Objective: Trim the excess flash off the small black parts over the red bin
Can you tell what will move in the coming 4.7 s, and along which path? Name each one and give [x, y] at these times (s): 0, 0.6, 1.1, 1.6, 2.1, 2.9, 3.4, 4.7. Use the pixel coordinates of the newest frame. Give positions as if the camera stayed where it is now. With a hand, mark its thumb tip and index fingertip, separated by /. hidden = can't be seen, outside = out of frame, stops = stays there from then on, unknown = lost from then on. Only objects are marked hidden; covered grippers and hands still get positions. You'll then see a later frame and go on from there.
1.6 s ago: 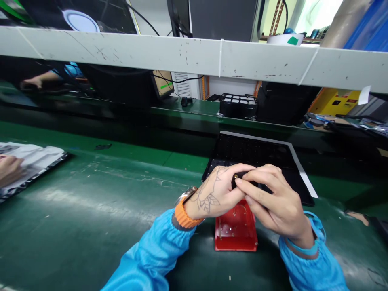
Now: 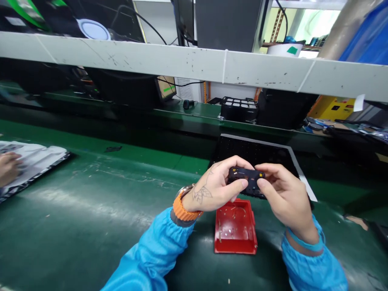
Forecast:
small black plastic part: [247, 179] [253, 183] [263, 178] [257, 181] [257, 182] [256, 182] [244, 185] [233, 180]
left hand: [252, 182]/[252, 173] [247, 189]/[255, 177] [254, 203]/[244, 204] [247, 190]/[243, 190] [249, 190]/[245, 187] [252, 214]/[253, 204] [250, 186]/[252, 179] [242, 180]/[248, 169]
right hand: [259, 178]/[256, 168] [265, 180]/[263, 179] [274, 176]/[273, 178] [269, 178]/[269, 181] [269, 179]/[269, 181] [268, 181]/[264, 178] [256, 182]/[253, 181] [252, 183]/[242, 171]

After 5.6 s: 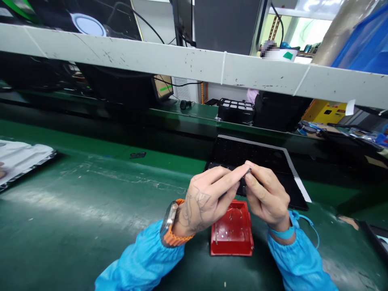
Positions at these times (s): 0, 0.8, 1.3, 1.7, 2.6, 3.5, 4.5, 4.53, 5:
small black plastic part: [241, 175] [228, 180] [227, 179] [232, 189] [234, 189] [239, 186] [240, 186] [240, 186] [241, 189]
left hand: [237, 183]/[252, 167] [237, 180]/[242, 169] [230, 180]/[238, 172] [233, 191]/[240, 191] [235, 190]/[235, 195] [240, 188]/[237, 194] [240, 188]/[234, 195] [240, 188]/[234, 195] [242, 191]/[238, 196]
right hand: [248, 186]/[245, 176] [245, 185]/[238, 173] [241, 183]/[231, 169] [252, 180]/[247, 174] [247, 192]/[247, 199] [245, 180]/[242, 181] [248, 181]/[242, 183] [248, 181]/[242, 183] [251, 186]/[247, 190]

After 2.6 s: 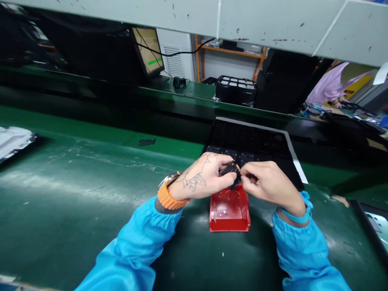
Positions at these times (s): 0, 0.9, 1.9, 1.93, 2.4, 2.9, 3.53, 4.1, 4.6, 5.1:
small black plastic part: [232, 173] [237, 170] [238, 169] [238, 170] [239, 173] [238, 178] [238, 179] [239, 179] [237, 183] [238, 184]
left hand: [233, 174]/[232, 179] [238, 172]/[235, 177] [238, 172]/[232, 179] [238, 172]/[232, 179] [240, 175]/[236, 180] [239, 174]/[231, 180] [239, 175]/[232, 182] [242, 175]/[234, 182] [240, 178]/[231, 186] [242, 178]/[232, 186]
right hand: [245, 176]/[246, 183] [244, 164]/[241, 164] [247, 164]/[241, 166] [247, 165]/[241, 167] [250, 169]/[246, 174] [248, 168]/[241, 172] [249, 170]/[243, 175] [249, 169]/[246, 172] [247, 174]/[245, 179] [247, 174]/[247, 180]

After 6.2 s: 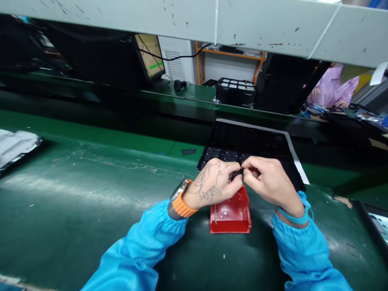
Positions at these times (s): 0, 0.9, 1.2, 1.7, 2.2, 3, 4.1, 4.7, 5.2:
small black plastic part: [237, 174] [256, 165] [256, 165] [250, 169] [245, 176] [241, 167] [268, 176] [270, 181] [270, 181]
small black plastic part: hidden hidden hidden hidden hidden hidden [177, 172] [175, 174] [205, 167]
left hand: [238, 175]/[233, 183] [238, 164]/[255, 162] [245, 166]/[256, 161] [247, 170]/[256, 167] [239, 170]/[230, 180] [244, 170]/[240, 177] [183, 174]/[174, 166] [181, 175]/[176, 170] [210, 168]/[208, 167]
right hand: [248, 171]/[249, 178] [262, 157]/[254, 159] [260, 159]/[254, 160] [257, 166]/[256, 170] [250, 168]/[246, 170] [247, 170]/[243, 170] [274, 176]/[269, 174] [279, 170]/[277, 165] [264, 164]/[261, 159]

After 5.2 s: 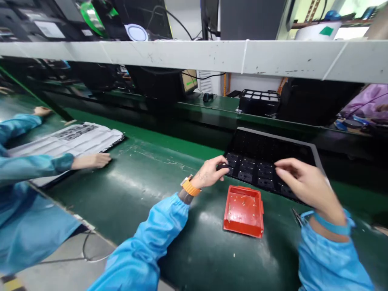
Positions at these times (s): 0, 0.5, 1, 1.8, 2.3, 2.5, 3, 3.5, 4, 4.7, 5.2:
small black plastic part: [224, 168] [256, 169] [254, 165] [253, 170] [252, 167] [250, 163] [248, 158] [258, 163] stops
left hand: [227, 170]/[226, 168] [260, 172]/[261, 165] [261, 166]/[266, 163] [258, 171]/[270, 169] [257, 169]/[265, 167] [253, 163]/[258, 161] [251, 158]/[251, 153] [257, 169]/[267, 160] [255, 170]/[266, 162] [255, 171]/[268, 164] [254, 171]/[265, 165]
right hand: [279, 170]/[277, 166] [264, 168]/[264, 162] [269, 168]/[263, 161] [269, 172]/[263, 170] [268, 172]/[262, 171] [267, 172]/[267, 173] [247, 196]/[248, 200] [261, 169]/[253, 164] [260, 172]/[250, 166] [259, 176]/[251, 165] [256, 176]/[247, 164]

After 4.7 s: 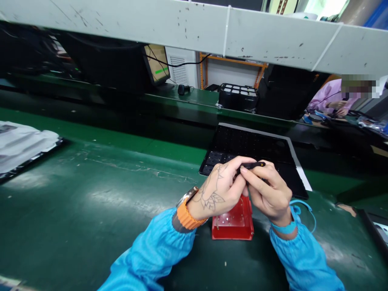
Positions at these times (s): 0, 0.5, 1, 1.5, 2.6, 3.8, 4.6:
left hand: [246, 174]/[258, 165] [244, 174]/[255, 166] [244, 174]/[255, 166] [244, 169]/[248, 155] [242, 173]/[252, 163] [243, 164]/[249, 161] [245, 165]/[250, 161]
right hand: [249, 179]/[242, 170] [246, 179]/[238, 169] [247, 180]/[238, 172] [261, 175]/[261, 177] [253, 170]/[253, 169] [256, 167]/[256, 159] [257, 168]/[254, 164]

